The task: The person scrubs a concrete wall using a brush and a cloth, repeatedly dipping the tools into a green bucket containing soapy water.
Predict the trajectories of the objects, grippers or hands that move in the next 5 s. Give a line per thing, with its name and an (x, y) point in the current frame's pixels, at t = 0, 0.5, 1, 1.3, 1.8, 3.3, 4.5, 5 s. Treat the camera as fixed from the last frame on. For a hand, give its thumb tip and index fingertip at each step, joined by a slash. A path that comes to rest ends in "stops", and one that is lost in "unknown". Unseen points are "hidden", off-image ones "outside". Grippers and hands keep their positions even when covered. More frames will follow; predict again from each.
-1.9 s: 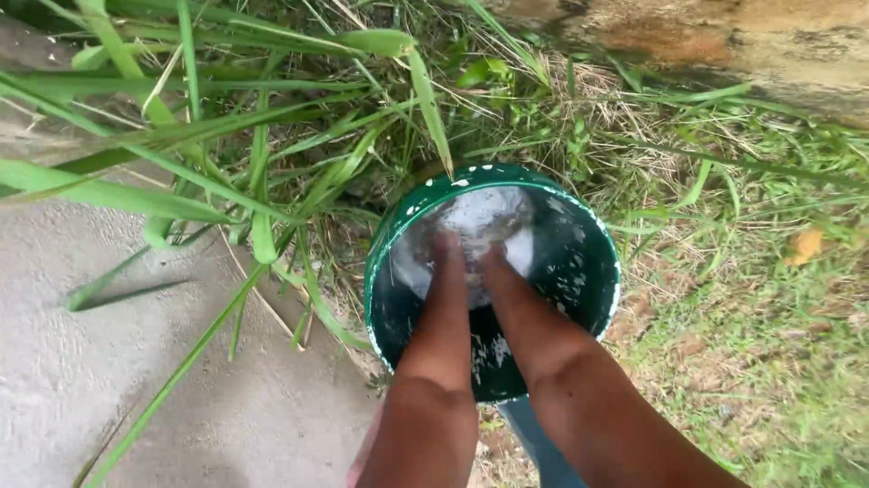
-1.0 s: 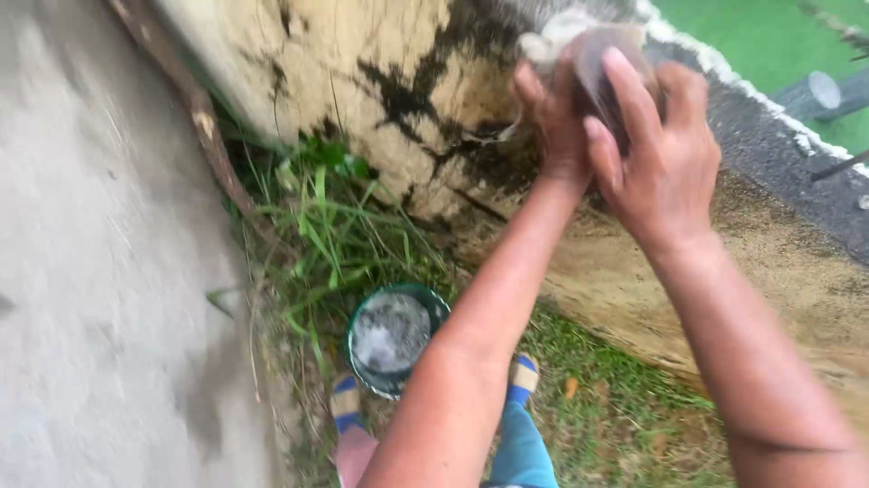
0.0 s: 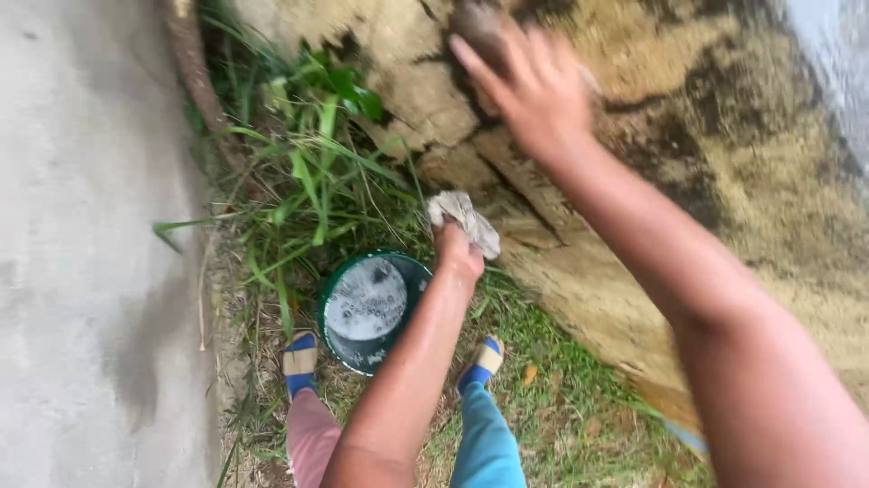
wooden scrub brush: (509, 54) (531, 117) (563, 181) (517, 135) (522, 90) (575, 24) (736, 33) (391, 132)
off-white cloth: (464, 221) (480, 220) (473, 231) (451, 220) (532, 179) (467, 101) outside (376, 274)
left hand: (450, 209)/(449, 198) (466, 209)/(475, 197) (455, 214)/(458, 204) (440, 218)/(454, 206) (496, 163)/(512, 154) (499, 123)/(483, 93) outside (363, 265)/(362, 257)
right hand: (528, 100)/(473, 70) (514, 124)/(480, 101) (547, 198)/(519, 165) (512, 159)/(485, 136) (520, 112)/(502, 81) (571, 60)/(564, 3) (663, 25)/outside (386, 166)/(381, 141)

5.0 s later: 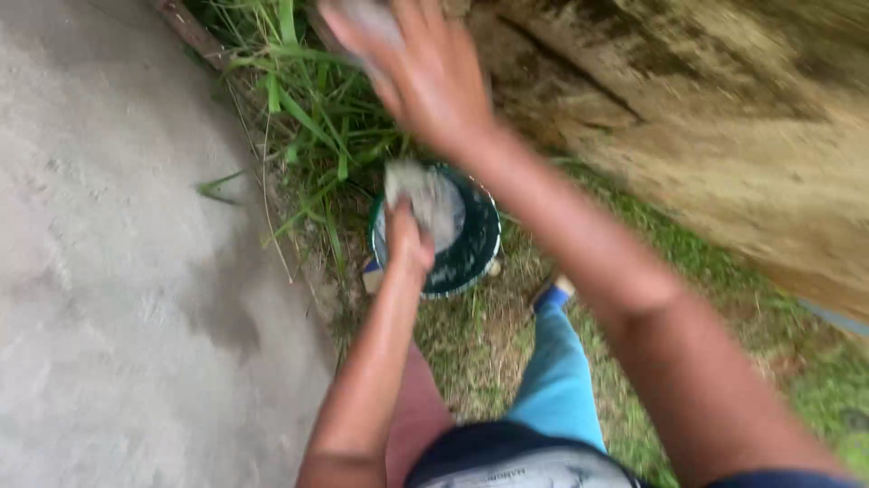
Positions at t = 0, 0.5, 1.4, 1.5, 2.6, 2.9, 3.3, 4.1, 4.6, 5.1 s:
wooden scrub brush: (373, 27) (427, 212) hidden hidden outside outside outside outside (460, 171) (456, 189)
off-white cloth: (422, 199) (460, 138) outside outside outside outside outside (399, 31) (427, 194) (429, 197)
left hand: (404, 193)/(403, 183) (390, 206)/(387, 204) unknown
right hand: (382, 77)/(363, 46) (423, 206)/(440, 194) unknown

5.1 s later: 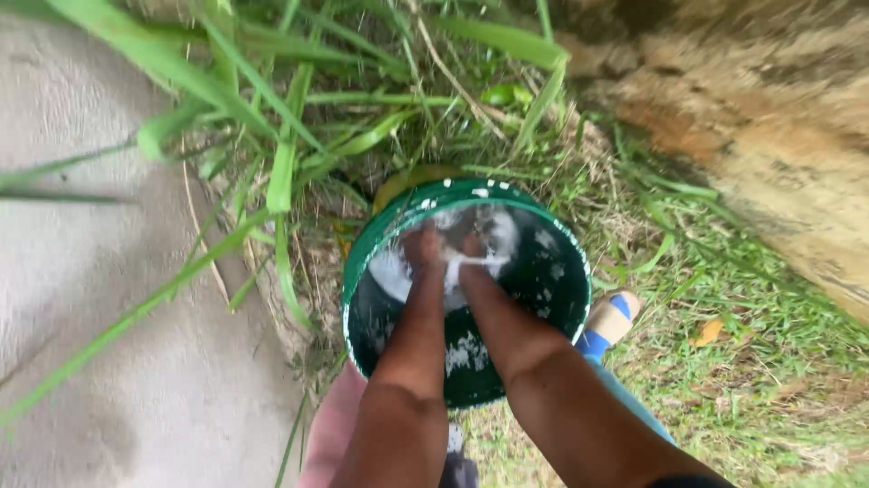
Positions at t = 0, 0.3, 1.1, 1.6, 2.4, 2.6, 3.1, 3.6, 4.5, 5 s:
wooden scrub brush: (493, 277) (484, 271) hidden hidden hidden hidden hidden hidden outside outside
left hand: (426, 222)/(411, 231) (463, 272)/(445, 256) unknown
right hand: (452, 236)/(470, 225) (514, 265)/(488, 252) unknown

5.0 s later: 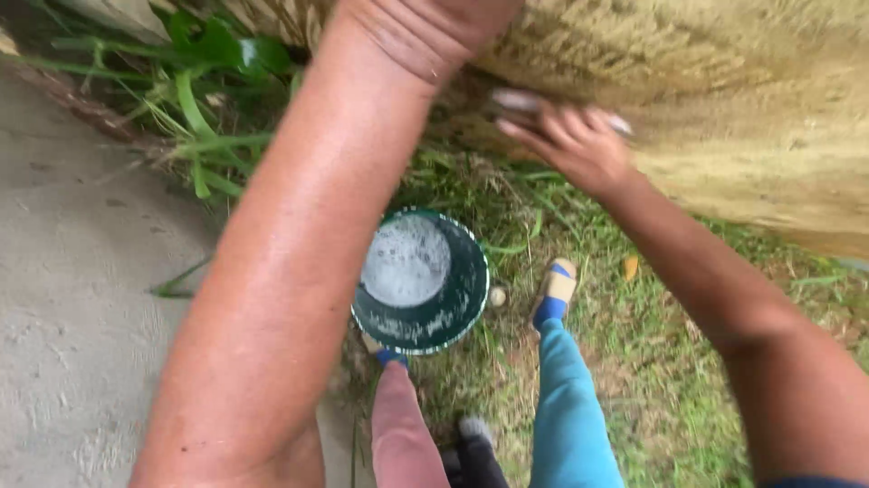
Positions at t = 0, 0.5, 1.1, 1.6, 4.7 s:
wooden scrub brush: (559, 115) (478, 202) (435, 247) (463, 251) (415, 88)
off-white cloth: hidden (472, 116) (443, 212) (434, 242) (563, 49)
right hand: (538, 142)/(498, 124) (442, 182)/(449, 136) (425, 247)/(447, 231) (466, 237)/(448, 236) (454, 149)/(450, 138)

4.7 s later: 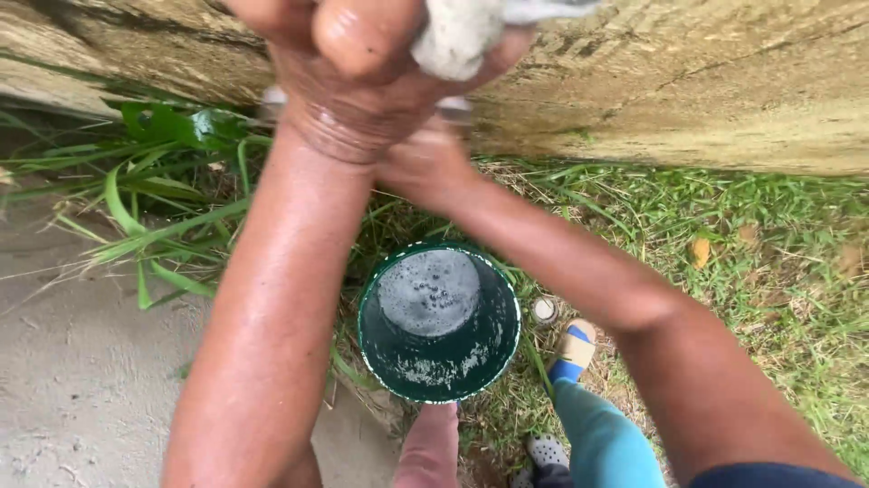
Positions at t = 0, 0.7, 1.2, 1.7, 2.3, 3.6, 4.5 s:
wooden scrub brush: (367, 108) (573, 138) (435, 290) (466, 291) (778, 307) outside (300, 61)
off-white cloth: (475, 30) (449, 41) (413, 315) (405, 306) hidden (161, 148) (226, 179)
left hand: (501, 44)/outside (485, 152)/(507, 146) (427, 330)/(422, 307) (444, 288)/(438, 288) unknown
right hand: (429, 167)/(421, 155) (516, 174)/(488, 162) (434, 303)/(436, 268) (457, 289)/(463, 278) (753, 399)/(728, 31) outside (258, 80)/(123, 70)

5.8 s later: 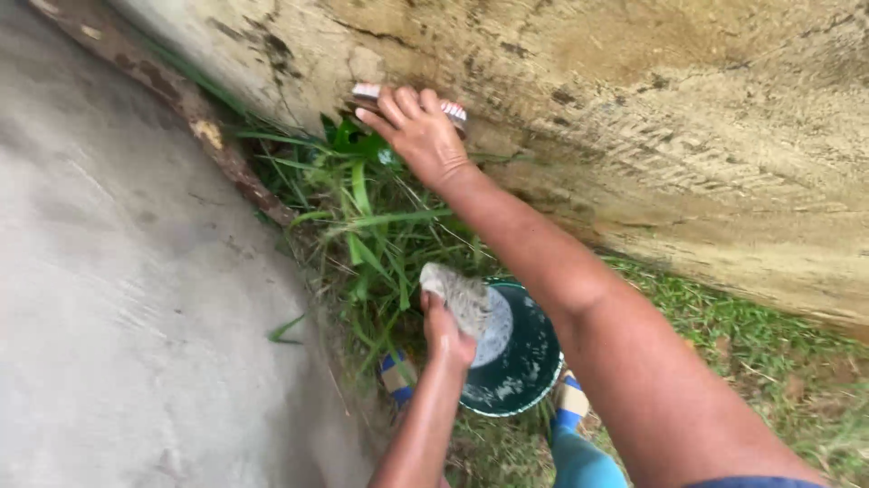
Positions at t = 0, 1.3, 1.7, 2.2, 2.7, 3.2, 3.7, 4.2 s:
wooden scrub brush: (409, 108) hidden (498, 296) outside outside outside outside outside
off-white cloth: (458, 298) hidden (485, 304) outside outside outside (454, 58) (489, 55)
left hand: (432, 282)/(438, 268) (475, 331)/(472, 315) (499, 313)/(486, 306) outside outside outside (432, 46)/(428, 36) (484, 40)/(452, 24)
right hand: (442, 127)/(382, 104) (472, 323)/(485, 310) (506, 307)/(504, 295) outside outside outside outside outside

